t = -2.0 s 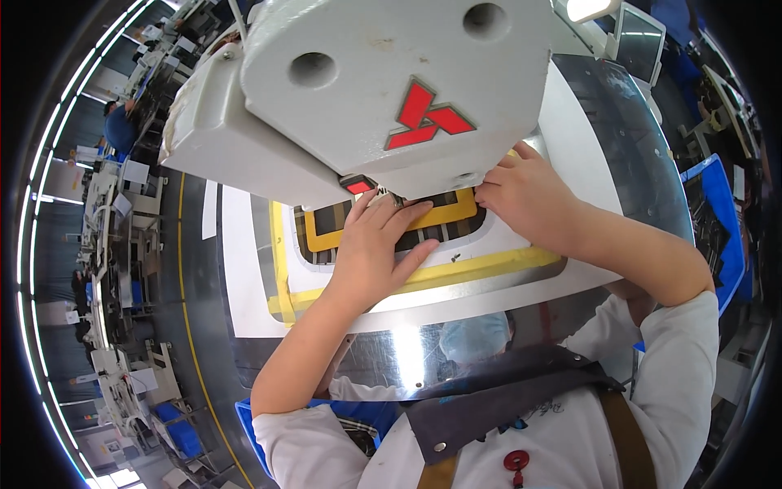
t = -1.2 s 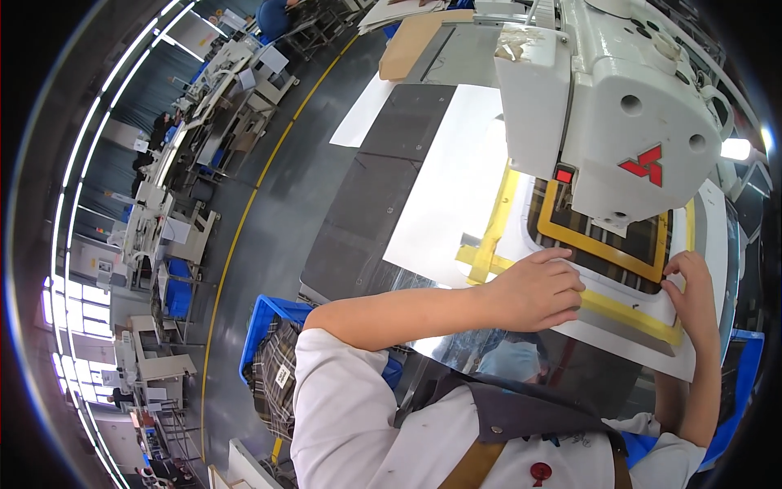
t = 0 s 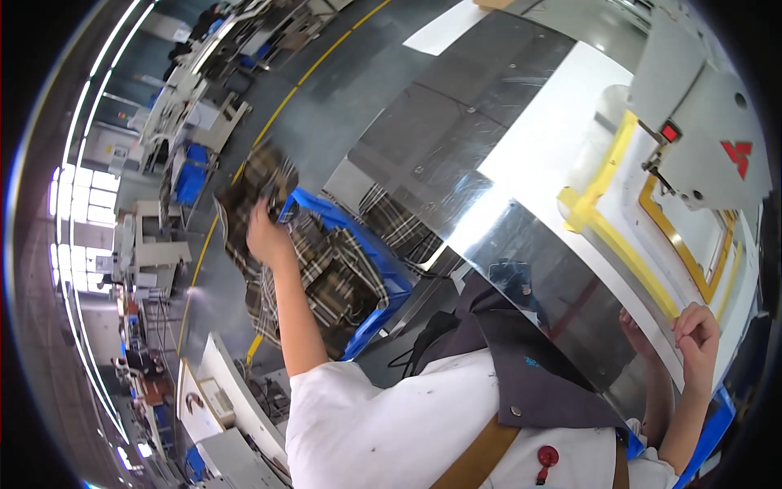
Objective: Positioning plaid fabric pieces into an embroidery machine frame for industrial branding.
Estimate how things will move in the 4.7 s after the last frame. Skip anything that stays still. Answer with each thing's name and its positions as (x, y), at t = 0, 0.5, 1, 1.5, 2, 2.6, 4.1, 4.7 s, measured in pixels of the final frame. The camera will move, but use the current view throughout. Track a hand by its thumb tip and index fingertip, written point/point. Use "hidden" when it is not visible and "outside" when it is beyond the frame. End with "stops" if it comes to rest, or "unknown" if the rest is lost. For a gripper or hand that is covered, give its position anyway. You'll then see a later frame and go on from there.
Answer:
plaid fabric panel with labeled pocket: (259, 196) (302, 254) stops
white rounded strip: hidden hidden hidden hidden hidden outside (711, 375) (620, 221)
white rounded strip: hidden hidden hidden hidden hidden outside (654, 405) (625, 345)
white rounded strip: hidden hidden hidden hidden hidden outside (666, 432) hidden
left hand: (281, 221)/(274, 199) (514, 196)/(529, 176) (621, 256)/(624, 254) (621, 240)/(622, 236) (620, 243)/(623, 239) (619, 256)/(627, 256) (710, 382)/(702, 373) (617, 187)/(607, 180)
right hand: (676, 338)/(684, 331) (669, 358)/(673, 354) outside (584, 475)/(580, 479) (602, 477)/(605, 475) outside (679, 416)/(672, 401) (561, 322)/(581, 317)

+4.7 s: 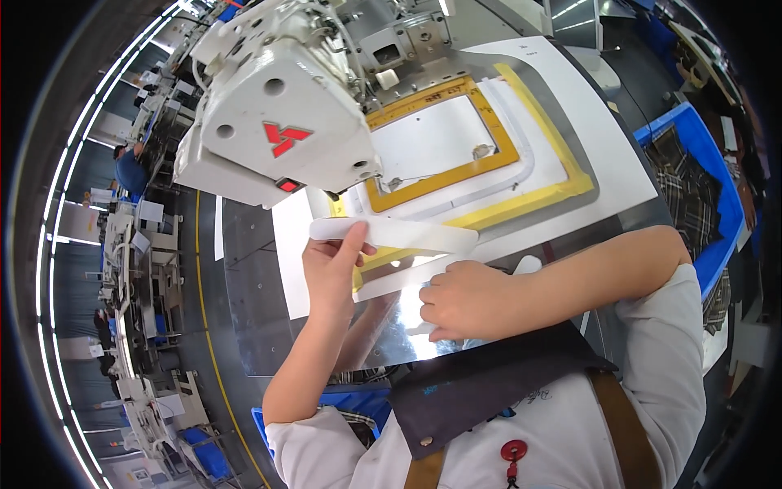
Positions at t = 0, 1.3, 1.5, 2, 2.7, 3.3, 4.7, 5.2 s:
plaid fabric panel: hidden hidden hidden hidden hidden (311, 379) (319, 233) (394, 230)
white rounded strip: (393, 233) (429, 181) (447, 174) (447, 171) hidden hidden hidden hidden
white rounded strip: (525, 268) (477, 307) stops
left hand: (360, 225)/(355, 226) (431, 245)/(412, 197) (428, 246)/(409, 198) (431, 244)/(412, 199) (449, 255)/(445, 236) (217, 386)/(219, 379) (305, 212)/(316, 219) (342, 212)/(316, 191)
right hand: (443, 335)/(454, 313) (447, 170)/(476, 172) (474, 155)/(498, 151) (483, 156)/(504, 136) (418, 214)/(397, 195) (532, 284)/(488, 271) (513, 290)/(479, 288) (479, 257)/(447, 252)

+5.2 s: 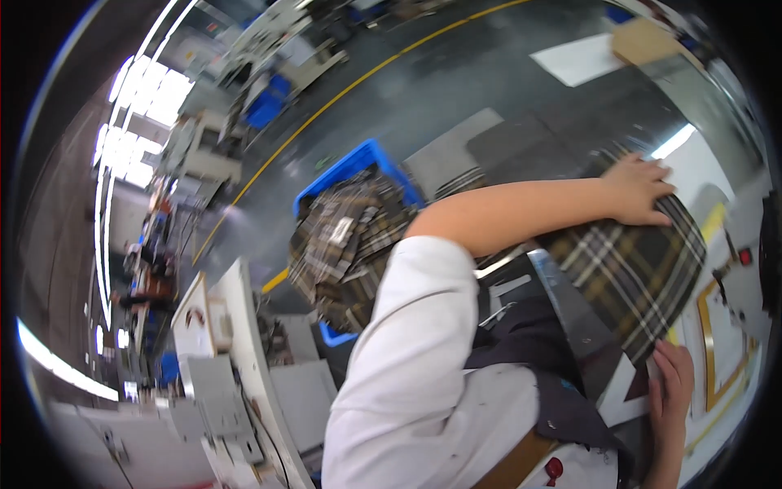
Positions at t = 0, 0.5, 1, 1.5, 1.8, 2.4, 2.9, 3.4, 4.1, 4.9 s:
plaid fabric panel: (629, 263) (599, 257) (604, 231) (594, 188) (601, 154) (613, 207) (605, 230) (627, 230) (666, 315) (690, 300)
left hand: (663, 226)/(669, 188) (664, 229)/(676, 195) (656, 187)/(661, 196) (634, 125)/(636, 125) (552, 94)/(554, 98) (631, 174)/(640, 150) (673, 210)/(673, 183) (671, 230)/(681, 200) (689, 228)/(697, 213) (661, 215)/(665, 205)
right hand: (649, 382)/(656, 355) (666, 344)/(668, 316) (625, 325)/(621, 296) (656, 291)/(657, 259) (603, 269)/(609, 224) (605, 273)/(603, 250) (625, 310)/(624, 275) (645, 312)/(655, 280) (690, 408)/(700, 401) (724, 384)/(728, 385)

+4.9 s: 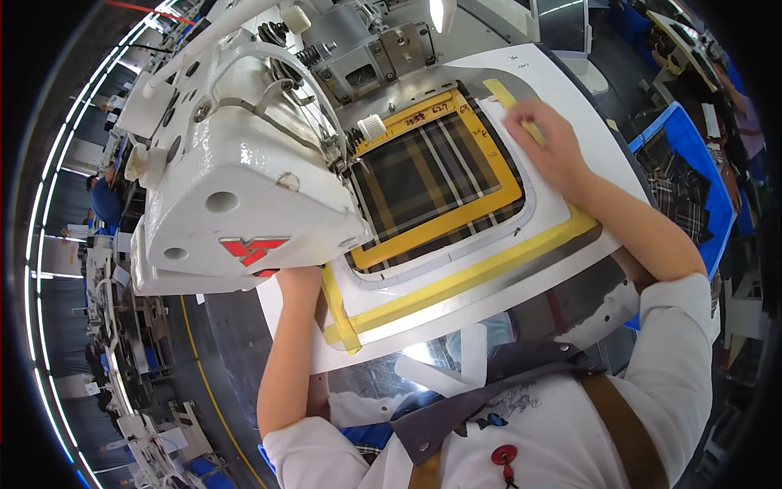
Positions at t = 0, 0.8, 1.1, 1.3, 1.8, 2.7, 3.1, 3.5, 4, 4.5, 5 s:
plaid pocket piece with white label: hidden hidden hidden hidden (648, 217) (566, 247) (494, 261) (445, 187) (425, 190) (436, 177) (442, 174)
left hand: (324, 240)/(316, 232) (414, 320)/(400, 277) (411, 323)/(400, 283) (405, 318)/(394, 282) (437, 378)/(454, 350) (531, 245)/(534, 220) (443, 245)/(458, 233) (317, 261)/(326, 253) (353, 205)/(344, 171) (358, 226)/(357, 201) (360, 217)/(360, 196)
right hand: (512, 139)/(515, 128) (515, 273)/(518, 238) (516, 276)/(519, 241) (510, 277)/(513, 241) (670, 194)/(672, 194) (577, 299)/(576, 287) (525, 216)/(521, 191) (456, 137)/(458, 129) (415, 154)/(414, 145) (406, 264)/(386, 248) (414, 258)/(394, 243)

